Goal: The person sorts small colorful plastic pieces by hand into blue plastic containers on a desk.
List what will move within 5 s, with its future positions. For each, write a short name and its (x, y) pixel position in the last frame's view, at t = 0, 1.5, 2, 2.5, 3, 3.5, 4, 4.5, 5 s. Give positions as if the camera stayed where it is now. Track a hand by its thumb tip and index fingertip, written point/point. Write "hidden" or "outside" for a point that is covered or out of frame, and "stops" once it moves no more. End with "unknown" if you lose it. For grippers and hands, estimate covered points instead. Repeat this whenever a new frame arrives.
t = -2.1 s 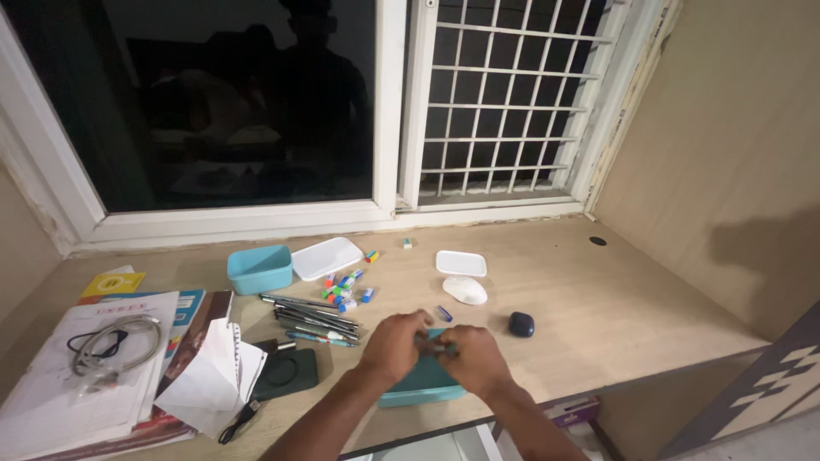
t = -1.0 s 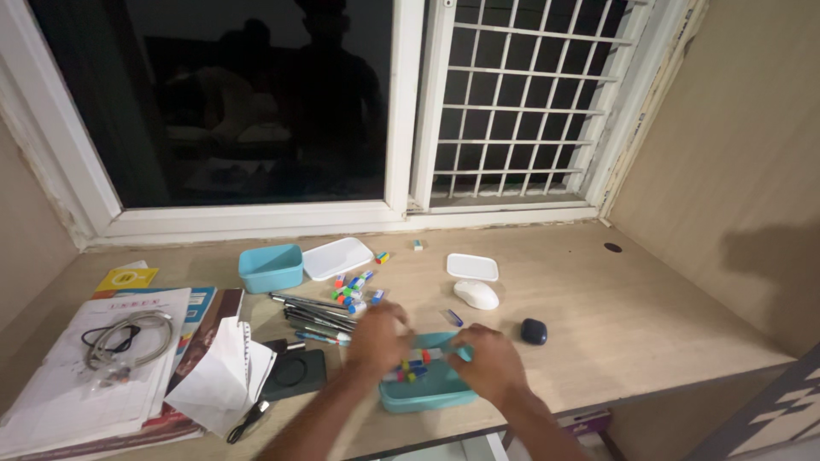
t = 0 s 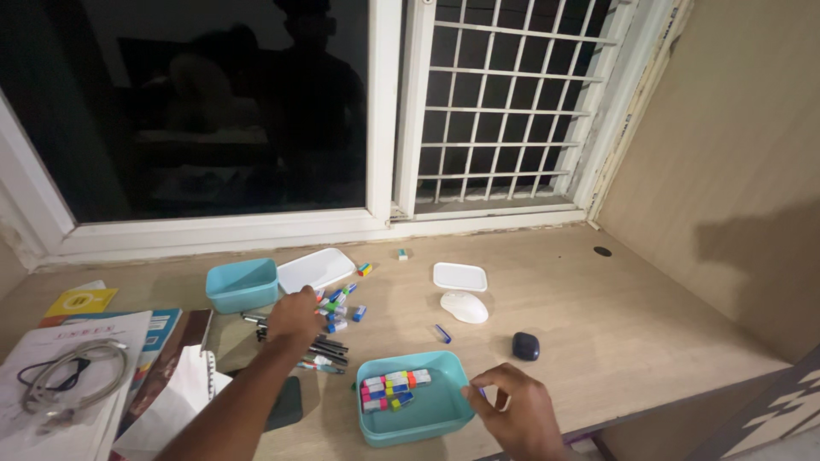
orange and white eraser: hidden hidden hidden hidden (323, 288) (441, 341) (433, 352) (433, 354) (432, 369)
orange and blue eraser: (316, 300) (404, 384) (415, 383) (421, 386) stops
left hand: (323, 318)/(309, 302) (401, 406)/(405, 351) (409, 381)/(413, 347) (318, 288)/(310, 287) (326, 290)/(317, 283) (429, 367)/(439, 333) (416, 365)/(426, 348) (414, 371)/(424, 357) (410, 373)/(419, 358)
right hand: (467, 392)/(473, 381) (435, 382)/(417, 383) (431, 387)/(420, 381) (480, 412)/(480, 390) (470, 410)/(476, 398) (452, 371)/(446, 350) (456, 368)/(443, 361) (454, 369)/(443, 364) (451, 380)/(444, 372)

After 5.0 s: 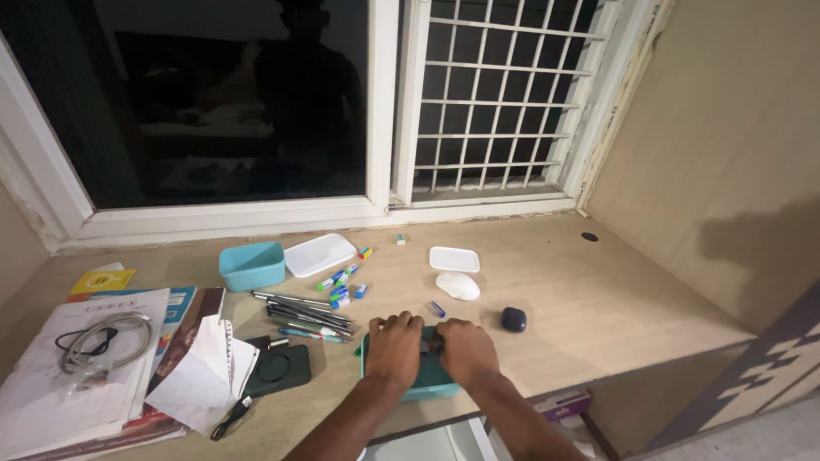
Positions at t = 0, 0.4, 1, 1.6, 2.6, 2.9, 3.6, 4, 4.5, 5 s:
blue and green eraser: hidden hidden (338, 292) (421, 315) (437, 339) (436, 339) (444, 352) stops
left hand: (411, 343)/(418, 330) (364, 294)/(370, 287) (333, 296)/(331, 290) (406, 316)/(415, 310) (426, 368)/(430, 332) (427, 367)/(427, 334) (362, 293)/(363, 282) (334, 290)/(335, 283) (332, 297)/(330, 289) (341, 279)/(332, 275)
right hand: (448, 349)/(441, 342) (466, 341)/(468, 339) (487, 349)/(490, 350) (469, 341)/(472, 330) (461, 363)/(451, 350) (460, 359)/(451, 351) (478, 331)/(484, 322) (493, 341)/(498, 339) stops

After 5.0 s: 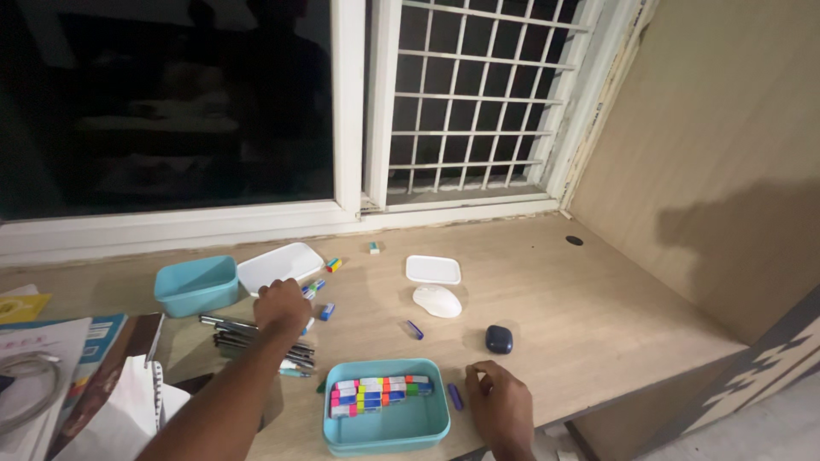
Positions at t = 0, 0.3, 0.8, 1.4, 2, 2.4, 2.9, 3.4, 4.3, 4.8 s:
green and white eraser: hidden hidden (281, 309) (281, 309) (281, 309) (288, 297) (295, 294) (397, 385) (406, 396) (414, 394)
green and white eraser: (305, 292) (339, 297) (412, 382) (413, 389) stops
left hand: (303, 301)/(293, 296) (343, 305)/(337, 292) (393, 385)/(403, 375) (380, 394)/(392, 389) (367, 354)/(369, 343) (281, 295)/(283, 290) (288, 300)/(291, 292) (388, 381)/(394, 371) (378, 407)/(389, 385) (382, 395)/(392, 387)
right hand: (469, 371)/(474, 369) (468, 370)/(471, 367) (442, 399)/(423, 379) (434, 398)/(422, 385) (417, 400)/(413, 383) (422, 394)/(431, 385) (410, 388)/(423, 386) (415, 396)/(414, 376) (432, 404)/(420, 389) (435, 399)/(427, 388)

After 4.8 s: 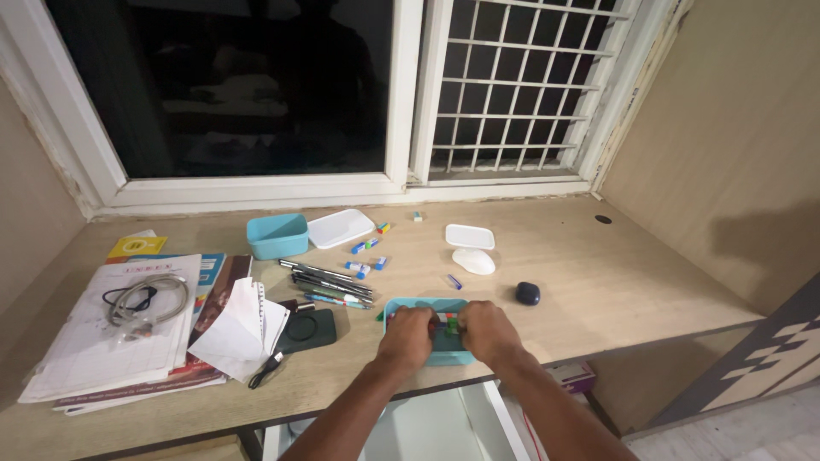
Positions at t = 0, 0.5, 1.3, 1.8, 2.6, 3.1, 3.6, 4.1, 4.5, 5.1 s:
blue and white eraser: (381, 262) (381, 262) (381, 262) (381, 262) (381, 262) (381, 262) (381, 262) (377, 267) (394, 260) (411, 324)
green and white eraser: (360, 247) (373, 243) (393, 235) (459, 328) (463, 334) (456, 339) stops
left hand: (426, 329)/(434, 324) (374, 254)/(379, 249) (388, 242)/(388, 233) (441, 326)/(453, 309) (452, 333)/(455, 322) (420, 323)/(412, 314) (374, 321)/(363, 316) (377, 327)/(369, 302) (379, 324)/(372, 303) (377, 324)/(376, 308)
right hand: (470, 334)/(463, 326) (464, 319)/(468, 315) (492, 318)/(499, 320) (478, 332)/(468, 317) (476, 333)/(475, 324) (483, 342)/(477, 319) (455, 307)/(461, 303) (385, 271)/(368, 257) (393, 267)/(395, 259) (412, 334)/(414, 323)

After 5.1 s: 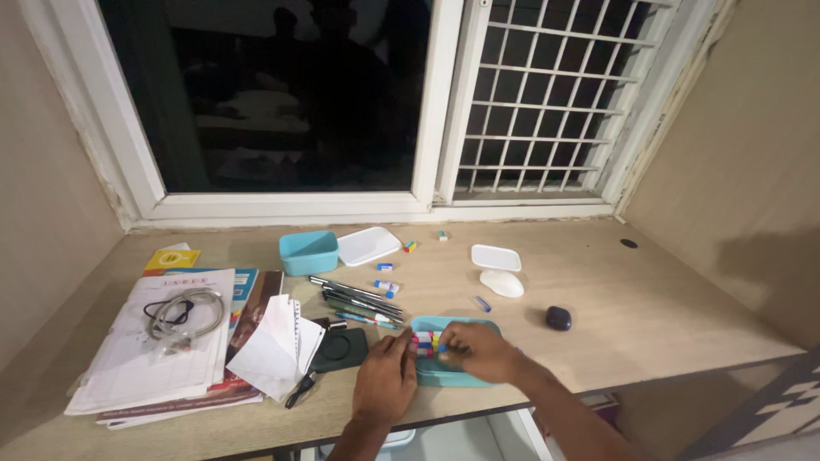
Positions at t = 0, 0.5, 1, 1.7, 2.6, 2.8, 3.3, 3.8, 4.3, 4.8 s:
blue and white eraser: (392, 291) (392, 291) (392, 291) (392, 291) (411, 289) (435, 341) (425, 358) stops
blue and white eraser: (382, 284) (382, 284) (382, 284) (382, 284) (382, 284) (382, 284) (382, 284) (382, 284) (382, 283) (420, 301)
right hand: (444, 358)/(446, 347) (470, 363)/(471, 352) (433, 363)/(432, 352) (432, 358)/(426, 344) (407, 299)/(410, 281) (434, 347)/(436, 331) (435, 366)/(424, 353) (432, 363)/(428, 353) (387, 285)/(388, 281) (427, 308)/(425, 290)

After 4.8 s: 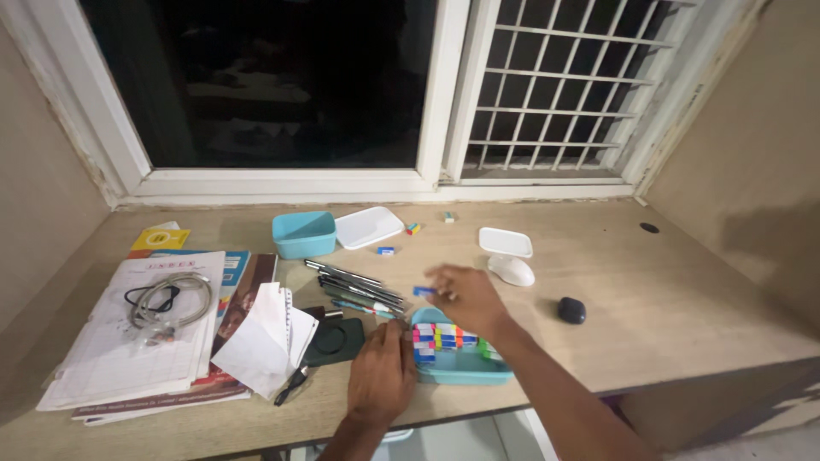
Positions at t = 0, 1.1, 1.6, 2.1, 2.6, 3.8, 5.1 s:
blue and white eraser: (424, 291) (434, 349) (434, 349) (428, 357) (421, 364) hidden hidden
blue and white eraser: (386, 251) (386, 251) (386, 251) (386, 251) hidden (466, 315) (433, 357)
left hand: (409, 336)/(405, 328) (423, 346)/(416, 341) (426, 344)/(415, 338) (424, 331)/(417, 333) (384, 252)/(387, 240) (461, 322)/(467, 311) (415, 337)/(422, 321)
right hand: (431, 299)/(430, 279) (444, 356)/(435, 350) (444, 352)/(433, 346) (521, 377)/(526, 363) (511, 431)/(517, 416) (520, 380)/(523, 356) (478, 356)/(469, 344)

